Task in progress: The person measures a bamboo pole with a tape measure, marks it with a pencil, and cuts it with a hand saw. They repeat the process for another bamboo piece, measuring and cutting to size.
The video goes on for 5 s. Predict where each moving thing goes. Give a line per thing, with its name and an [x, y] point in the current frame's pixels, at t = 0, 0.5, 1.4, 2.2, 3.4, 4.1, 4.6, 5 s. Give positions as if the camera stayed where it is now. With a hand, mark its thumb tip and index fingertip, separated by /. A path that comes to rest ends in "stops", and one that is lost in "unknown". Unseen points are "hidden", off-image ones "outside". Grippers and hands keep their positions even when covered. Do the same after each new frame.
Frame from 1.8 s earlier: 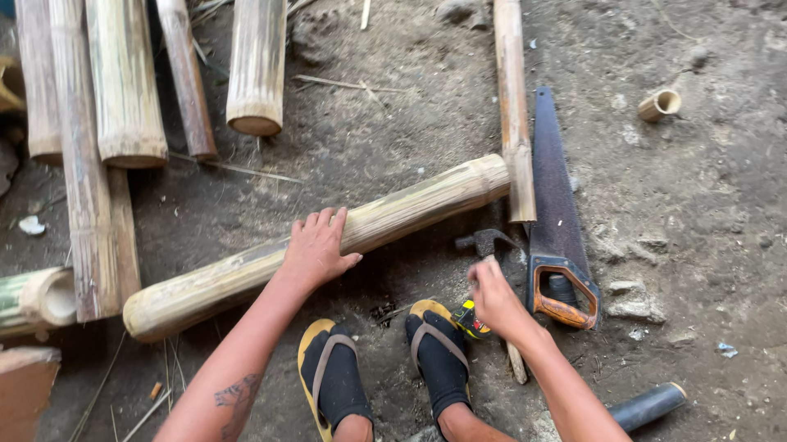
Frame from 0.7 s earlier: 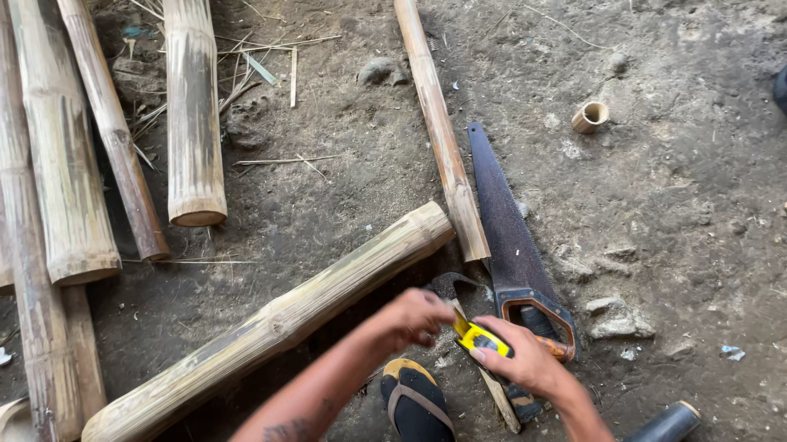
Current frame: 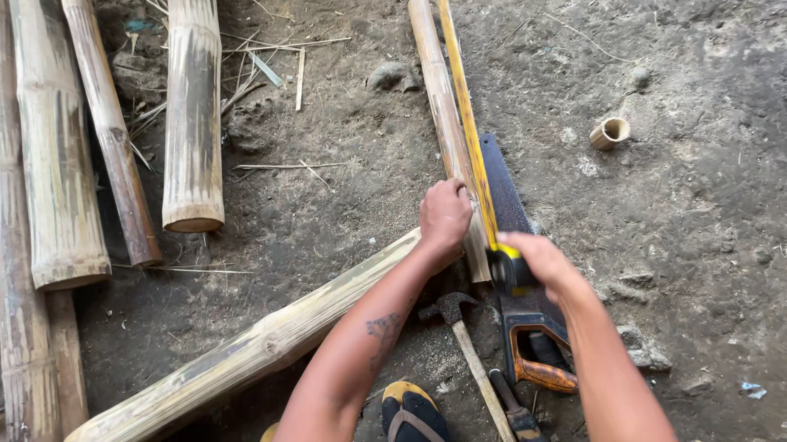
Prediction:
yellow and black tape measure: [509, 266] [496, 223] [518, 338] [542, 357] [513, 396] stops
long thin bamboo pole: [445, 129] [447, 134] [452, 149] [476, 167] stops
left hand: [459, 189]/[462, 187] [457, 179]/[447, 181] [461, 185]/[453, 188] [500, 216]/[497, 198] outside outside outside outside
right hand: [504, 241]/[498, 256] [486, 190]/[484, 212] [502, 314]/[499, 311] [524, 338]/[546, 322] outside outside outside outside

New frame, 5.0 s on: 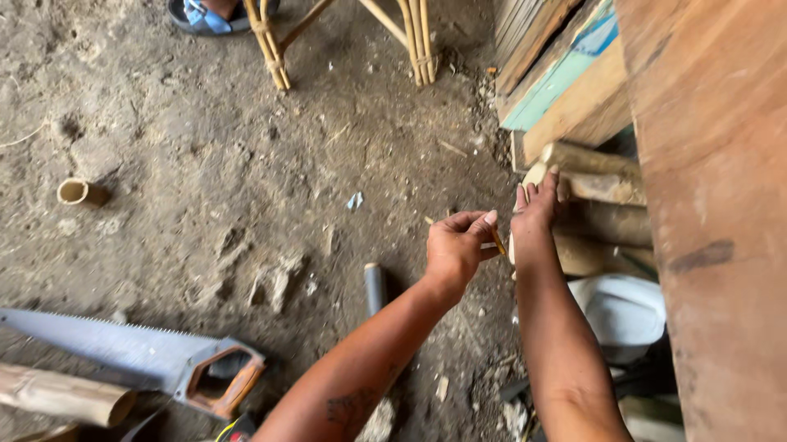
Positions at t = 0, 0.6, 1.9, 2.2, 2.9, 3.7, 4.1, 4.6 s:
yellow and black tape measure: [236, 432] [236, 432] [236, 432] [236, 432] [236, 432] [236, 432] outside outside
hand saw with orange handle: [141, 356] [141, 356] [127, 249] [141, 243] stops
short bamboo piece with slanted end: [590, 184] [463, 243] [323, 331] [260, 362] [236, 374] [251, 385] stops
left hand: [490, 214]/[493, 220] [342, 248]/[353, 253] [185, 304]/[182, 293] [194, 361]/[189, 364] [215, 394]/[212, 392] outside outside outside
right hand: [556, 171]/[549, 174] [403, 319]/[398, 290] [400, 342]/[387, 344] [339, 334]/[340, 318] [263, 372]/[256, 354] [233, 418]/[237, 405] outside outside

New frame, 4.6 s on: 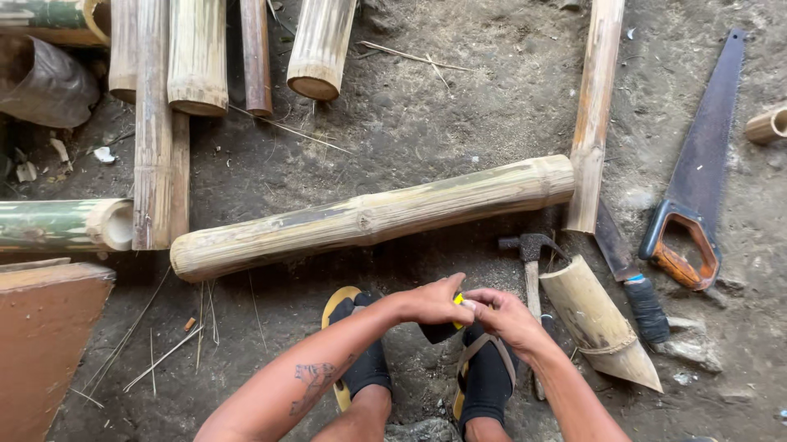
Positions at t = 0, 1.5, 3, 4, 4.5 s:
thick pale bamboo log: [371, 217] [360, 243] stops
yellow and black tape measure: [445, 319] [280, 257] [319, 269] [324, 265] [325, 262]
claw hammer with wooden handle: [532, 289] [532, 289] [532, 289] [415, 251] [476, 275]
left hand: [467, 319]/[458, 277] [311, 223]/[313, 233] [326, 228]/[323, 235] [326, 227]/[321, 228] [327, 226]/[321, 225]
right hand: [470, 309]/[463, 302] [533, 157]/[546, 180] [451, 239]/[461, 232] [421, 276]/[417, 238] [482, 308]/[485, 276]

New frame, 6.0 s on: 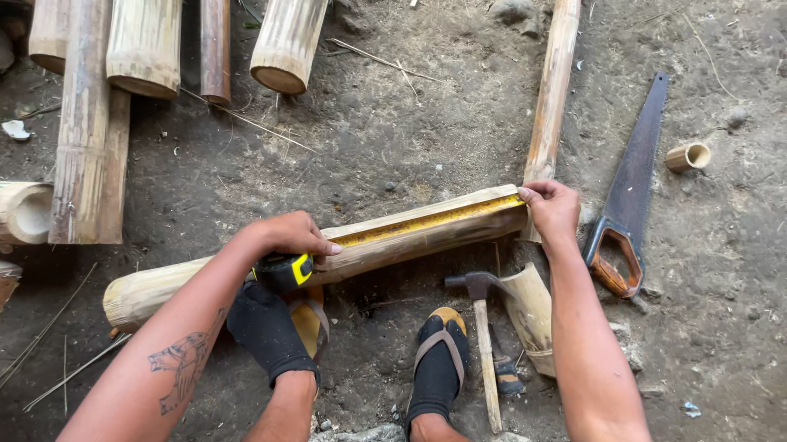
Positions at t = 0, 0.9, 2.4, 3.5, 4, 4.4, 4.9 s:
yellow and black tape measure: [287, 270] [308, 284] [307, 266] [310, 264] [301, 265] [299, 275] [353, 285]
small yellow pencil: hidden [467, 267] [455, 219] [453, 218] [462, 236] [468, 250] [508, 258]
left hand: [338, 252]/[320, 259] [336, 241]/[313, 239] [334, 228]/[308, 224] [333, 224]/[311, 224] [339, 228]/[307, 235] [351, 235]/[337, 261] [390, 301]/[371, 309]
right hand: [522, 189]/[527, 185] [456, 256]/[450, 249] [446, 220]/[444, 219] [445, 217]/[444, 216] [448, 214]/[448, 213] [465, 246]/[470, 242] [519, 244]/[508, 254]

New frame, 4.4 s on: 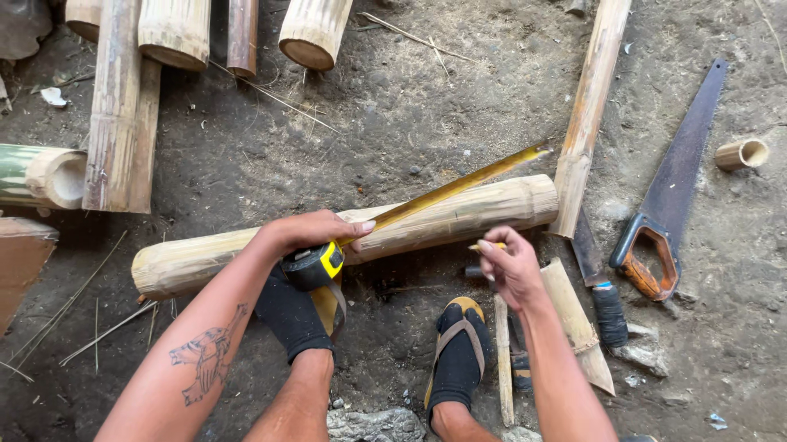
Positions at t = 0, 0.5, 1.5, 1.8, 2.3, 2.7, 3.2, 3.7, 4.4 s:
thick pale bamboo log: [359, 236] [359, 236] [351, 236] [324, 251] [328, 260] [277, 276] [279, 259] stops
yellow and black tape measure: [314, 264] [366, 275] [469, 298] stops
long thin bamboo pole: [590, 98] [590, 98] [590, 98] [590, 98] [590, 98] [590, 98] [526, 54] [632, 56] [564, 99]
small yellow pencil: [487, 247] [529, 257] hidden hidden hidden hidden hidden hidden hidden
left hand: [368, 227]/[352, 252] [404, 295]/[385, 301] [362, 265]/[362, 203] [332, 269]/[336, 209] [322, 277]/[338, 221] [370, 289]/[365, 236] [465, 195]/[422, 138] [651, 281]/[617, 151] [540, 285]/[523, 177]
right hand: [484, 243]/[490, 239] [541, 243]/[528, 253] [521, 202]/[557, 188] [496, 228]/[521, 221] [478, 232]/[503, 224] [543, 205]/[583, 204] [489, 247]/[512, 224] [427, 243]/[437, 220] [424, 241]/[430, 218]

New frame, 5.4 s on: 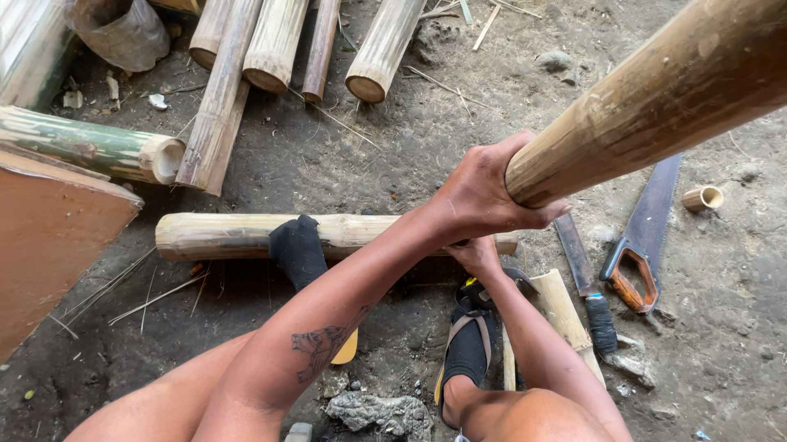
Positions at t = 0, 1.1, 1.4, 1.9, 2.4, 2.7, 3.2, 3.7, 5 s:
long thin bamboo pole: [578, 147] [582, 173] [575, 168] [577, 168] [586, 187] [570, 167] [548, 116] [529, 110] [563, 163]
left hand: [562, 214]/[556, 157] [557, 227]/[553, 175] [552, 221]/[548, 172] [554, 225]/[550, 177] [557, 231]/[556, 175] [549, 213]/[546, 156] [548, 174]/[538, 110] [545, 162]/[528, 118] [546, 233]/[543, 177]
right hand: [441, 244]/[449, 222] [445, 234]/[453, 213] [467, 220]/[470, 206] [519, 182]/[496, 178] [419, 220]/[425, 222] [420, 216]/[423, 216] [442, 166]/[441, 164] [449, 207]/[447, 202] [463, 254]/[461, 244]

